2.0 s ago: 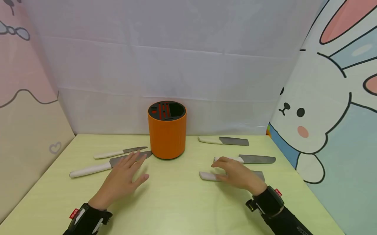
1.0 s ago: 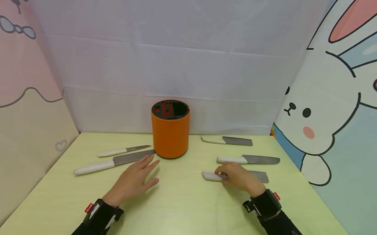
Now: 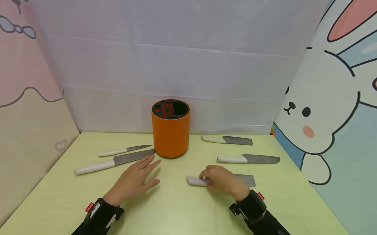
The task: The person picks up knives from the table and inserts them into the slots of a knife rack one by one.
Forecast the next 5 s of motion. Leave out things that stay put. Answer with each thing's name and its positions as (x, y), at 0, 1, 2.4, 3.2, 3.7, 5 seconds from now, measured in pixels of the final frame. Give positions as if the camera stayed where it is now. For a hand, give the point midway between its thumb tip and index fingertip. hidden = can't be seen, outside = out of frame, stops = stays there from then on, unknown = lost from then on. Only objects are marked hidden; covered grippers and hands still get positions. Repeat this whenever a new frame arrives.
white-handled cleaver-style knife: (220, 181) (201, 183) (196, 175) (191, 161) (190, 147) (188, 151)
left hand: (159, 171) (160, 173) (160, 172) (162, 165) (162, 163) (167, 153)
right hand: (203, 182) (183, 185) (180, 174) (182, 156) (190, 138) (188, 141)

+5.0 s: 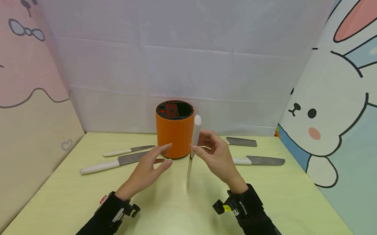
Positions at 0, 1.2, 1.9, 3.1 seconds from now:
white-handled cleaver-style knife: (193, 152) (191, 153) (193, 151) (188, 84)
left hand: (171, 153) (196, 125) (198, 125) (192, 41)
right hand: (193, 142) (191, 143) (194, 141) (203, 136)

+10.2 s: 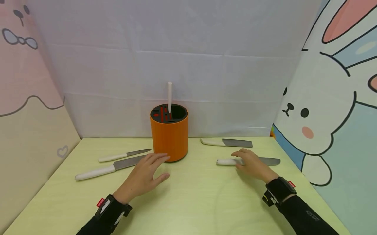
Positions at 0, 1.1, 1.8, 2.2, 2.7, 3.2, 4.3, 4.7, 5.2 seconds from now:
white-handled santoku knife: (248, 162) (248, 162) (242, 164) (240, 166) (233, 167) (226, 165) (214, 154) (207, 149) (200, 146)
right hand: (233, 160) (234, 163) (228, 165) (226, 166) (219, 166) (213, 163) (205, 149) (202, 144) (198, 140)

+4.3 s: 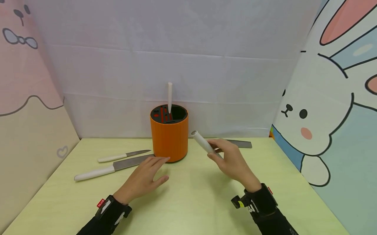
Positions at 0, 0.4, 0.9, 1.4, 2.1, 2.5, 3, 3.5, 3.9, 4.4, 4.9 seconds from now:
white-handled santoku knife: (214, 154) (208, 149) (201, 146) (196, 146) (195, 147) (194, 148) (192, 149) (192, 149) (192, 149) (193, 149) (191, 144)
left hand: (169, 168) (169, 168) (169, 168) (168, 168) (171, 159) (178, 142) (193, 120) (196, 120) (197, 124) (197, 125) (195, 117)
right hand: (205, 150) (202, 144) (198, 140) (195, 139) (194, 141) (193, 141) (191, 142) (191, 142) (191, 142) (191, 141) (192, 139)

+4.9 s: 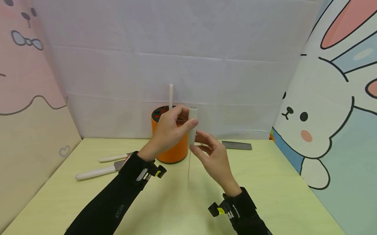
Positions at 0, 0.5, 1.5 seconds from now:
white-handled santoku knife: (191, 145) (187, 131) (176, 97)
left hand: (195, 118) (191, 100) (179, 55)
right hand: (192, 140) (206, 145) (206, 151)

